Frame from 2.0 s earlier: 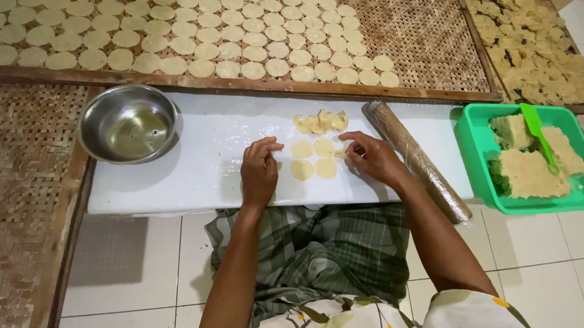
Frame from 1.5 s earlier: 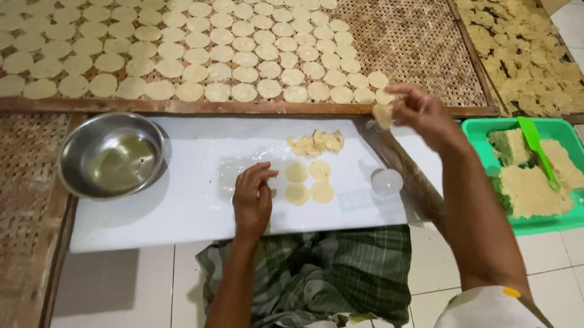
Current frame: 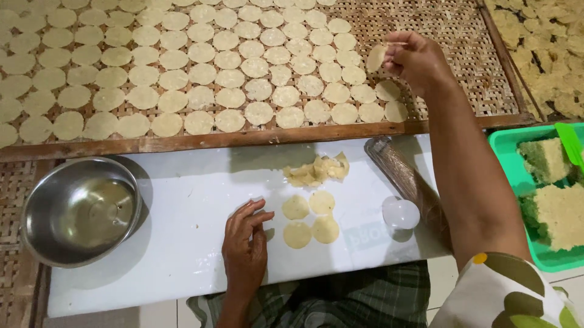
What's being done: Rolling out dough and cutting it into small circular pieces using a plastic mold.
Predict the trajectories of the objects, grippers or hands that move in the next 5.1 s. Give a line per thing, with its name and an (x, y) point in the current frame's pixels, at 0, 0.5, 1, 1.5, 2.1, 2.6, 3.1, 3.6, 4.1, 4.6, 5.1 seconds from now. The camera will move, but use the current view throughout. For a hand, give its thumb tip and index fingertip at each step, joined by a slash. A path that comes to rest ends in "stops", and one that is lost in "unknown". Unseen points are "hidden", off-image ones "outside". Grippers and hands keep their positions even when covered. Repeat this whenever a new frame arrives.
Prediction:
left hand: (258, 229)/(270, 216) (259, 228)/(270, 216) (259, 231)/(270, 217) (256, 225)/(268, 213) (252, 214)/(264, 205) stops
right hand: (394, 53)/(386, 43) (396, 61)/(394, 52) (397, 62)/(392, 55) (401, 74)/(394, 60) (329, 233)/(332, 221) (349, 220)/(328, 209) (360, 208)/(348, 198) (347, 158)/(345, 152) (371, 165)/(357, 157) (328, 221)/(324, 213) (329, 219)/(322, 208)

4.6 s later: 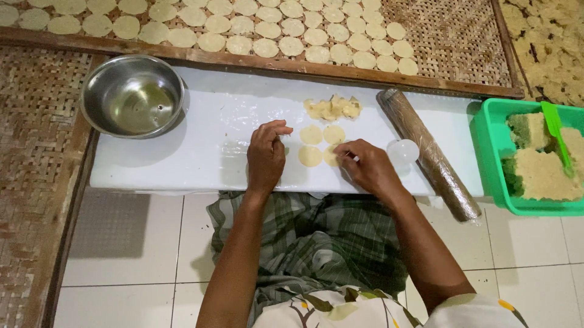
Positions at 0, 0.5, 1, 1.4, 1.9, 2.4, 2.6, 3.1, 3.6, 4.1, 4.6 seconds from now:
thin round dough disc: (332, 156) (332, 156) (332, 155) (330, 155) (329, 155) (330, 153) (329, 154) (346, 147) (421, 61) (402, 16) (403, 8)
left hand: (274, 140)/(288, 132) (276, 141)/(288, 132) (276, 142)/(289, 132) (276, 142)/(288, 132) (276, 142)/(288, 132) (277, 141)/(289, 130) (275, 141)/(288, 131) (278, 141)/(291, 131) (286, 142)/(297, 133) stops
right hand: (341, 157)/(338, 150) (342, 154)/(338, 144) (336, 158)/(342, 156) (329, 162)/(332, 152) (339, 162)/(328, 157) (341, 159)/(334, 154) (327, 161)/(334, 156) (358, 140)/(356, 132) (439, 47)/(433, 47) (418, 4)/(418, 5) outside

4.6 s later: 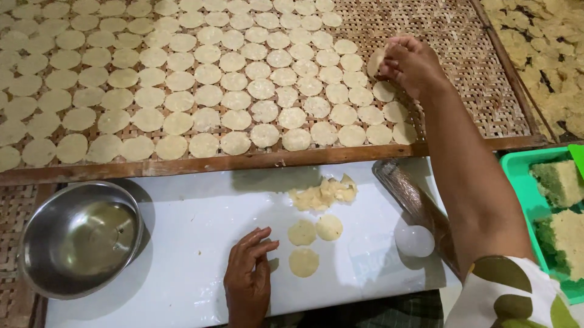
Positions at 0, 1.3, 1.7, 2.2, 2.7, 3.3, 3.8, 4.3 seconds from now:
thin round dough disc: (375, 62) (371, 79) stops
right hand: (390, 46)/(389, 45) (414, 93)/(425, 79) (436, 148)/(451, 146) (441, 151)/(451, 144) (440, 164)/(447, 136) (462, 176)/(452, 159) (438, 210)/(433, 203) (355, 233)/(356, 226)

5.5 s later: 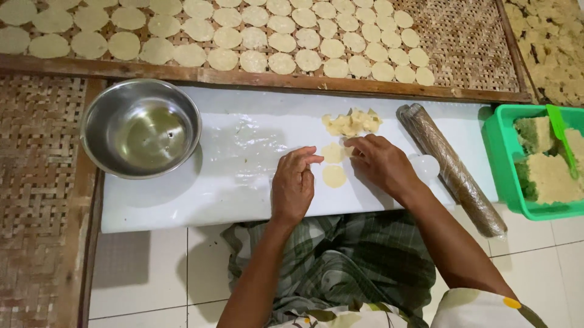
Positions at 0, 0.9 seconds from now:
thin round dough disc: (350, 149) (364, 147)
right hand: (354, 162)/(347, 144) (374, 150)/(367, 135)

